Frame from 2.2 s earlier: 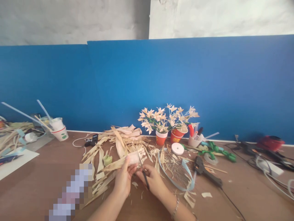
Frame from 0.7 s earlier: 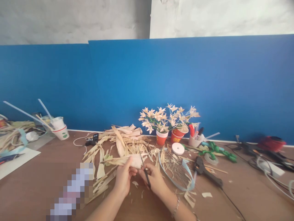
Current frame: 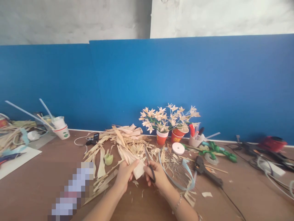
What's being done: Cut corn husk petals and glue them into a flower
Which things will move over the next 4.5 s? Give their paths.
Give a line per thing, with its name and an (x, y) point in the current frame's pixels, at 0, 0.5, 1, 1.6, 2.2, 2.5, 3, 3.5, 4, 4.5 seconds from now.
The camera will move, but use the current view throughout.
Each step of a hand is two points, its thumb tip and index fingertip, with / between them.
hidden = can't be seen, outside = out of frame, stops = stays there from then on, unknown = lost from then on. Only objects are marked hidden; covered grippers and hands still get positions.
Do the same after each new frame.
black-handled scissors: (150, 163) (149, 166) (143, 173) (142, 174) (145, 172) (146, 173) (148, 176) (150, 179) stops
pale corn husk piece: (132, 163) (127, 159) stops
left hand: (140, 159)/(137, 166) (134, 155)/(133, 155) (131, 154)/(129, 154) (131, 154)/(129, 155) (131, 154)/(128, 163) (131, 153)/(129, 162) (134, 153)/(132, 160) (135, 156)/(134, 160) (135, 157)/(134, 159) (134, 155)/(132, 157)
right hand: (141, 166)/(145, 169) (142, 168)/(145, 172) (138, 177)/(141, 181) (137, 177)/(140, 180) (139, 176)/(143, 179) (141, 178)/(145, 180) (145, 183)/(149, 184) (147, 187)/(150, 186) stops

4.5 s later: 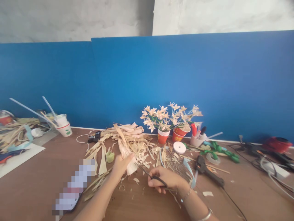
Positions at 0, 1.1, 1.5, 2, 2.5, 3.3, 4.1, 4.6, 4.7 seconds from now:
black-handled scissors: (151, 177) (151, 180) (151, 179) (152, 178) (152, 175) (150, 174) (150, 175) (154, 169) (154, 163)
left hand: (135, 153)/(134, 155) (135, 155)/(134, 158) (135, 154)/(134, 157) (134, 153)/(132, 158) (131, 151)/(129, 166) stops
right hand: (148, 185)/(150, 186) (147, 190)/(150, 189) (147, 189)/(150, 188) (148, 186)/(150, 185) (147, 181)/(151, 182) (144, 181)/(149, 180) (143, 180)/(148, 180) (149, 175)/(150, 173) (148, 170)/(149, 167)

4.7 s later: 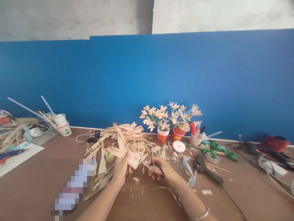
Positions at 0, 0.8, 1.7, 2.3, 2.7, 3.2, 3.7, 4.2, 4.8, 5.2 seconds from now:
black-handled scissors: (153, 163) (152, 165) (146, 171) (147, 170) (148, 171) (149, 173) (151, 175) (152, 177) stops
left hand: (131, 151)/(130, 165) (134, 152)/(133, 161) (132, 152)/(131, 163) (133, 152)/(131, 162) (133, 152)/(131, 161) (133, 152)/(132, 162) (136, 155)/(134, 164) stops
right hand: (148, 169)/(149, 166) (147, 172)/(147, 164) (139, 177)/(142, 177) (142, 175)/(145, 178) (143, 177)/(146, 179) (145, 179)/(149, 181) (148, 184)/(151, 185) (149, 185)/(151, 186) (149, 188)/(150, 187) (148, 188)/(150, 188)

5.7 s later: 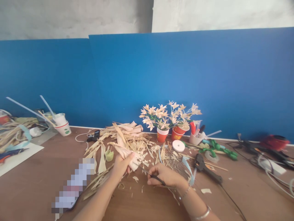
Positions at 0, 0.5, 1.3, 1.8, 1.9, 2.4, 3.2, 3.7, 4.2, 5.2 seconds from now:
black-handled scissors: (151, 176) (151, 173) (150, 172) (152, 171) (153, 171) (154, 175) (154, 175) (155, 170) (151, 169) (149, 170)
pale corn husk piece: (128, 157) (127, 155) (126, 155) (126, 154) (127, 154) (129, 157) (130, 159) (122, 153) (124, 154) (126, 154)
left hand: (134, 153)/(131, 164) (134, 151)/(133, 159) (133, 151)/(134, 155) (133, 151)/(133, 159) (133, 151)/(131, 161) (138, 156)/(134, 166) (138, 157)/(134, 168) (127, 148)/(127, 156) (129, 149)/(130, 153) (132, 150)/(132, 154)
right hand: (147, 184)/(150, 184) (147, 181)/(151, 182) (145, 178)/(149, 179) (149, 179)/(151, 180) (151, 179)/(152, 181) (152, 183)/(152, 184) (152, 184)/(153, 185) (154, 177)/(155, 180) (148, 177)/(149, 177) (146, 176)/(147, 178)

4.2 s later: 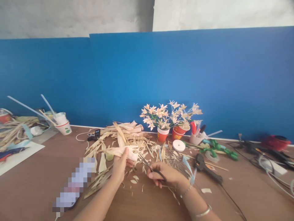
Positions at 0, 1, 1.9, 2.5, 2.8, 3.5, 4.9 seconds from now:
black-handled scissors: (151, 169) (149, 169) (150, 169) (143, 166) (143, 166) (144, 166) (147, 168)
right hand: (149, 177)/(149, 176) (146, 175)/(148, 177) (146, 177)/(147, 178) (137, 171)/(140, 172) (136, 171)/(140, 173) (139, 170)/(142, 173) (143, 175)/(147, 177)

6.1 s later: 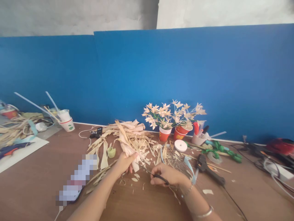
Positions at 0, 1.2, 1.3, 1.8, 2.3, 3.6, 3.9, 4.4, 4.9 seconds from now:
left hand: (138, 154)/(135, 162) (135, 150)/(133, 163) (136, 150)/(133, 163) (135, 149)/(133, 161) (134, 148)/(133, 158) (134, 147)/(134, 154) (135, 148)/(135, 155) (134, 147)/(134, 154) (134, 148)/(135, 153)
right hand: (151, 183)/(154, 185) (149, 184)/(150, 184) (149, 184)/(150, 184) (149, 183)/(151, 184) (147, 181)/(152, 182) (146, 177)/(149, 178) stops

